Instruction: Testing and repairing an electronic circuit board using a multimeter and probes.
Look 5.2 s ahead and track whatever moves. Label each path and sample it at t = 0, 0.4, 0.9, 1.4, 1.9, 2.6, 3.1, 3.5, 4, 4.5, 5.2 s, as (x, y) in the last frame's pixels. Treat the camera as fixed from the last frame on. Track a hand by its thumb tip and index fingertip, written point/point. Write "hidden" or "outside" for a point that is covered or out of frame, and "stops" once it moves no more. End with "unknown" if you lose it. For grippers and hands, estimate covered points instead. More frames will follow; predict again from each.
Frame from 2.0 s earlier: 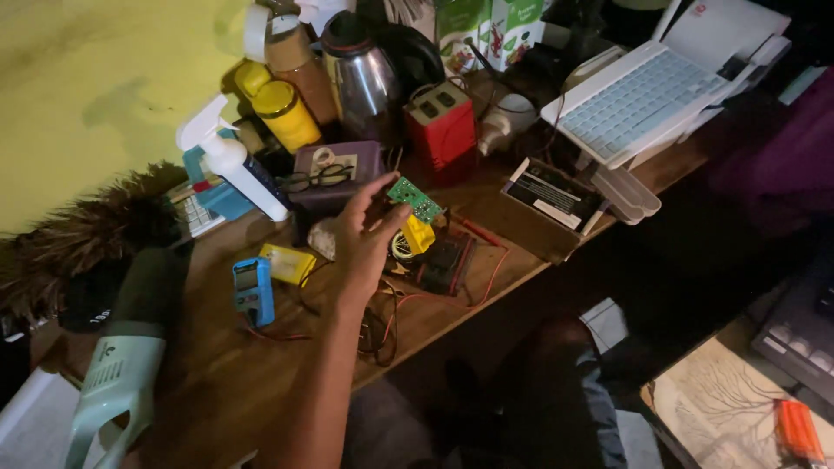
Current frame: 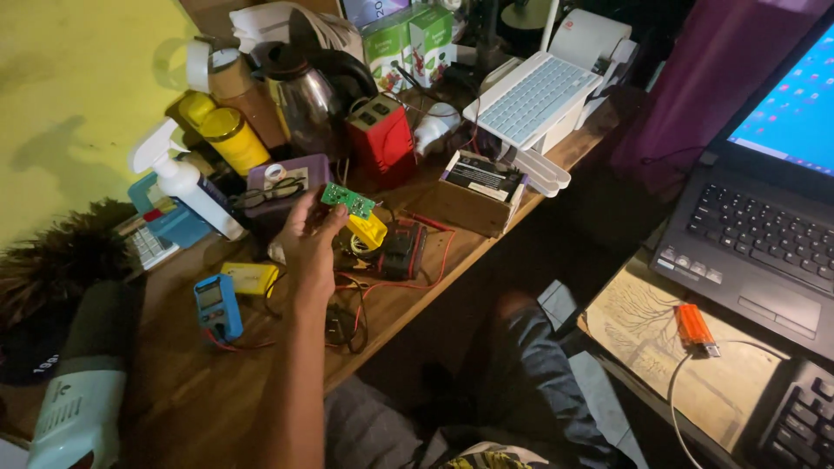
small green circuit board: (348, 201) (348, 207) (348, 207) (332, 216) (329, 220) (329, 225) (327, 226) (323, 227) (307, 251) (296, 262) (287, 242)
white gooseneck desk lamp: hidden hidden hidden (480, 83) (451, 80) (397, 137) (398, 133) (400, 135) (420, 132) stops
yellow plastic casing: (366, 231) (367, 232) (367, 234) (358, 242) (353, 244) (356, 246) (356, 250) (354, 250) (341, 248) (332, 259) (314, 260)
left hand: (342, 208)/(328, 186) (341, 213)/(330, 192) (342, 214)/(328, 192) (327, 224)/(313, 202) (324, 228)/(309, 206) (326, 234)/(312, 216) (326, 234)/(309, 219) (324, 234)/(303, 213) (306, 262)/(289, 245) (290, 275)/(272, 260) (279, 252)/(262, 235)

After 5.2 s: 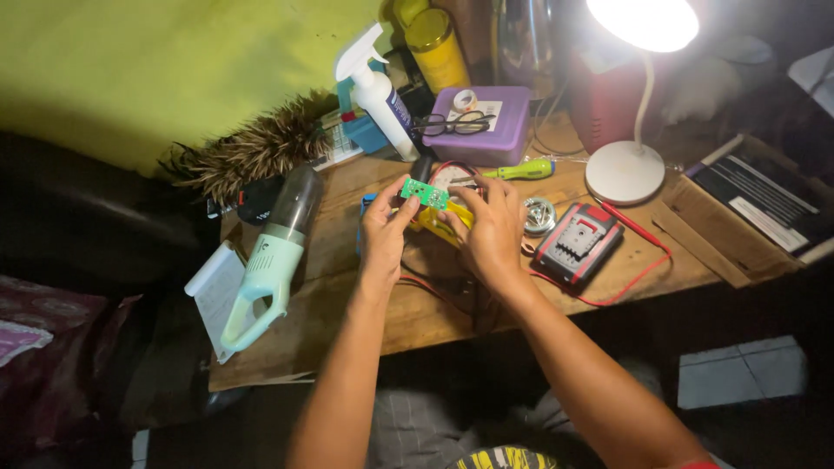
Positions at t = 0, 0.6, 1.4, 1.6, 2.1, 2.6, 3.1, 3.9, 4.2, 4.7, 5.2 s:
small green circuit board: (425, 194) (437, 163) (531, 122) (533, 121) (528, 122) (525, 118) (511, 112) (504, 122) stops
yellow plastic casing: (444, 221) (446, 201) (519, 150) (518, 153) (538, 156) (550, 148) (542, 131) (531, 147) (530, 147) (530, 144) (521, 161)
left hand: (416, 200)/(409, 176) (430, 171)/(422, 144) (523, 127)/(522, 91) (524, 127)/(524, 93) (519, 124)/(522, 90) (516, 120)/(517, 86) (502, 115)/(500, 81) (492, 123)/(492, 91) (492, 123)/(491, 92) (491, 123)/(490, 91) (486, 126)/(485, 100)
right hand: (441, 216)/(453, 190) (450, 188)/(466, 161) (532, 153)/(550, 133) (534, 154)/(554, 137) (528, 156)/(556, 137) (525, 151)/(551, 132) (516, 151)/(543, 125) (510, 159)/(534, 137) (506, 161)/(531, 139) (506, 160)/(532, 138) (520, 155)/(538, 140)

